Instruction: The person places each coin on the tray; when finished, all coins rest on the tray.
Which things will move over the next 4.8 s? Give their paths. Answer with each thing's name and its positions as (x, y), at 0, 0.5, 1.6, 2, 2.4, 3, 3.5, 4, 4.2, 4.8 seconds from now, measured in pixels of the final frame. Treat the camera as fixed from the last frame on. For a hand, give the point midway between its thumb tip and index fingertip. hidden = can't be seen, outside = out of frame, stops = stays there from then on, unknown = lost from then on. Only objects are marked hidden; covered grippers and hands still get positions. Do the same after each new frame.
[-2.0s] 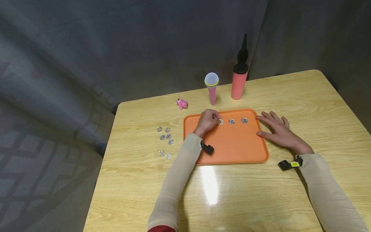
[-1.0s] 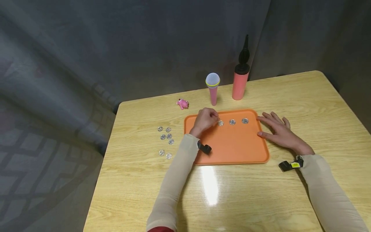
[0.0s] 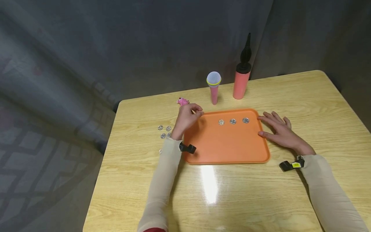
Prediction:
left hand: (205, 112) (193, 117) (164, 133) (158, 141) (158, 147) (162, 151) stops

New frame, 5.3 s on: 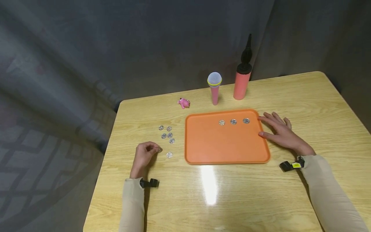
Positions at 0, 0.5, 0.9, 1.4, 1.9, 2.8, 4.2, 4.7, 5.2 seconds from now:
silver coin: (160, 150) (160, 143) (164, 136) (173, 128) (185, 121) (206, 120) (209, 124) stops
left hand: (159, 150) (159, 143) (163, 135) (174, 126) (186, 119) (208, 118) (213, 123) (213, 123) (205, 114)

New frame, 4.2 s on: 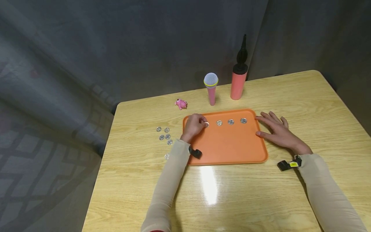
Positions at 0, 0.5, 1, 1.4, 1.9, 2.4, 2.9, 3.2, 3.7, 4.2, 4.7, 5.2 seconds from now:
left hand: (210, 123) (211, 123) (203, 115) (194, 114) (178, 119) (166, 129) (163, 142) (163, 148) (167, 152) stops

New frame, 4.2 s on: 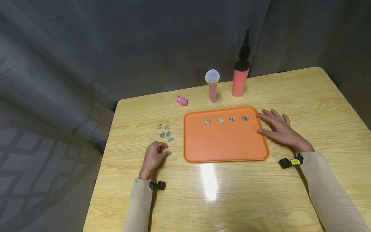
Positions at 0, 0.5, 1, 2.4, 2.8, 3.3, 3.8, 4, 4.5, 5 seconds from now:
silver coin: (169, 154) (166, 151) (166, 151) (165, 150) (167, 145) (169, 139) (174, 131) (177, 128) (182, 122) (191, 120)
left hand: (171, 151) (169, 151) (169, 152) (166, 149) (166, 144) (170, 137) (175, 128) (177, 125) (184, 120) (192, 117)

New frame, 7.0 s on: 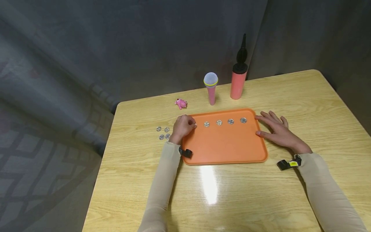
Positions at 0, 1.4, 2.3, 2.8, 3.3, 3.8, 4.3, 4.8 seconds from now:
left hand: (197, 124) (183, 118) (156, 125) (157, 128) (160, 128) (160, 128) (159, 129) (156, 128)

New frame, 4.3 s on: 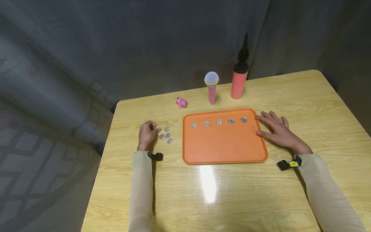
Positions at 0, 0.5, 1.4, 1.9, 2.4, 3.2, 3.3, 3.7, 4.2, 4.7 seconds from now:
silver coin: (158, 128) (157, 129) (155, 128) (161, 126) (169, 125) (191, 122) (194, 122) (206, 124) (221, 124) (234, 126)
left hand: (159, 129) (156, 128) (154, 126) (162, 124) (170, 123) (192, 121) (195, 121) (208, 122) (224, 121) (238, 123)

